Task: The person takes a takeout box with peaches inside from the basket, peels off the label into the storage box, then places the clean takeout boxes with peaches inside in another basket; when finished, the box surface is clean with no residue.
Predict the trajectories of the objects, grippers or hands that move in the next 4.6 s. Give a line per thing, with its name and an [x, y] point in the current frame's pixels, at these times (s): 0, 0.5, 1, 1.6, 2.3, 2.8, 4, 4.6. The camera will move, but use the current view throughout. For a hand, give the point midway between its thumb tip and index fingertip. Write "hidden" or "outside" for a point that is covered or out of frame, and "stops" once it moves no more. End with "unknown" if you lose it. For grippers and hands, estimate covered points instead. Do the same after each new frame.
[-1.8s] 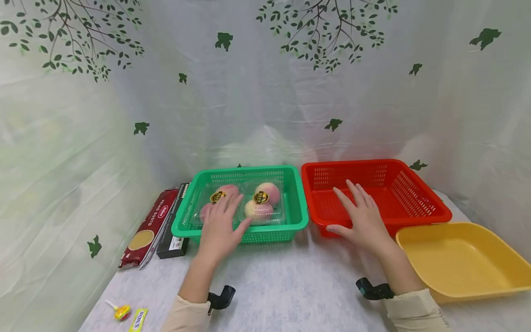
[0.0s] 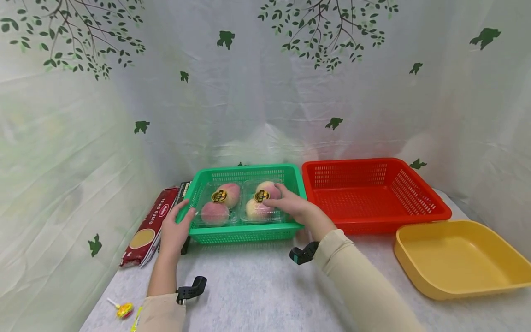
clear plastic box of yellowish peaches: [262, 202] [262, 203] [262, 201] [263, 201] [275, 188] [295, 211] [316, 280] [317, 279]
round black and gold sticker: [261, 196] [260, 196] [256, 196] [257, 196] [273, 180] [300, 202] [320, 272] [323, 271]
right hand: [262, 192] [255, 199] [258, 193] [266, 188] [288, 178] [314, 196] [319, 244] [319, 244]

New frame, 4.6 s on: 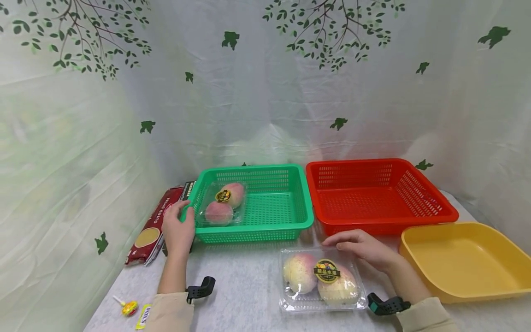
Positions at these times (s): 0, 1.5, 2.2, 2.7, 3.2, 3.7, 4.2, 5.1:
round black and gold sticker: [327, 271] [325, 269] [326, 264] [325, 264] [345, 246] [400, 227] [421, 238] [419, 252]
left hand: [183, 203] [289, 259] [289, 251] stops
right hand: [323, 244] [314, 262] [315, 261] [314, 260] [332, 239] [388, 219] [410, 234] [414, 245]

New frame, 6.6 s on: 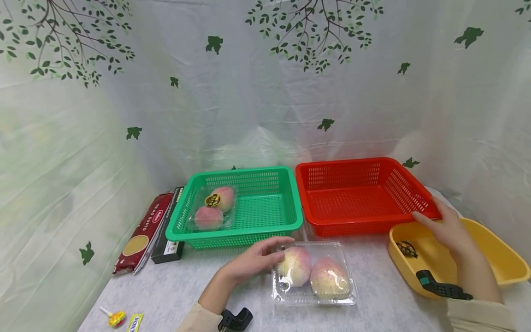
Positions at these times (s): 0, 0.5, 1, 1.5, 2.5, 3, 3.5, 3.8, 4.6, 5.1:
clear plastic box of yellowish peaches: [313, 274] [314, 286] [317, 293] [330, 283] [350, 188] [356, 188] [356, 195] [363, 196] [371, 195] [371, 195]
left hand: [282, 248] [283, 255] [287, 261] [293, 259] [321, 180] [333, 178] [341, 187] [349, 201] [355, 200] [347, 194]

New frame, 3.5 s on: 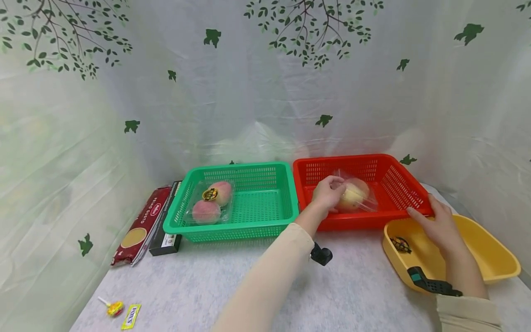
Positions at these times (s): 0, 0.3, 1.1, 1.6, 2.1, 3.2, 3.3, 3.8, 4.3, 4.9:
clear plastic box of yellowish peaches: [353, 192] [359, 193] [367, 192] stops
left hand: [338, 184] [345, 198] [351, 196] [343, 190] [310, 204] [196, 197] [190, 197] [171, 202] stops

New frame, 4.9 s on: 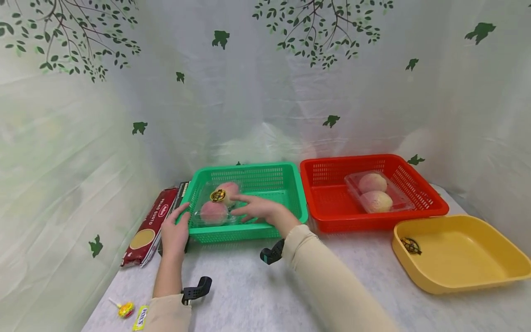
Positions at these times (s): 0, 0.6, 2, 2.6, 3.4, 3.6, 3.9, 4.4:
clear plastic box of pink peaches: [219, 203] [220, 204] [243, 201] [247, 191] [264, 206] [272, 218] [285, 239] [304, 264]
round black and gold sticker: [217, 196] [217, 195] [238, 195] [246, 180] [268, 191] [277, 204] [292, 225] [307, 255]
right hand: [223, 205] [228, 204] [246, 193] [257, 181] [283, 191] [292, 201] [305, 215] [314, 234]

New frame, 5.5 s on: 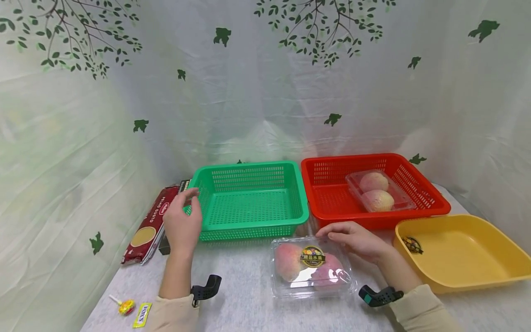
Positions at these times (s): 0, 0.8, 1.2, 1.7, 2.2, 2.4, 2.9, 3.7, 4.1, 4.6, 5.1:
round black and gold sticker: [313, 256] [315, 254] [315, 254] [315, 254] [317, 254] [322, 251] [360, 232] [421, 219] [436, 228] [438, 243] [433, 246]
left hand: [191, 193] [274, 245] [283, 247] stops
right hand: [315, 236] [310, 248] [308, 251] [306, 248] [305, 246] [308, 242] [349, 225] [410, 211] [421, 222] [427, 235] [425, 235]

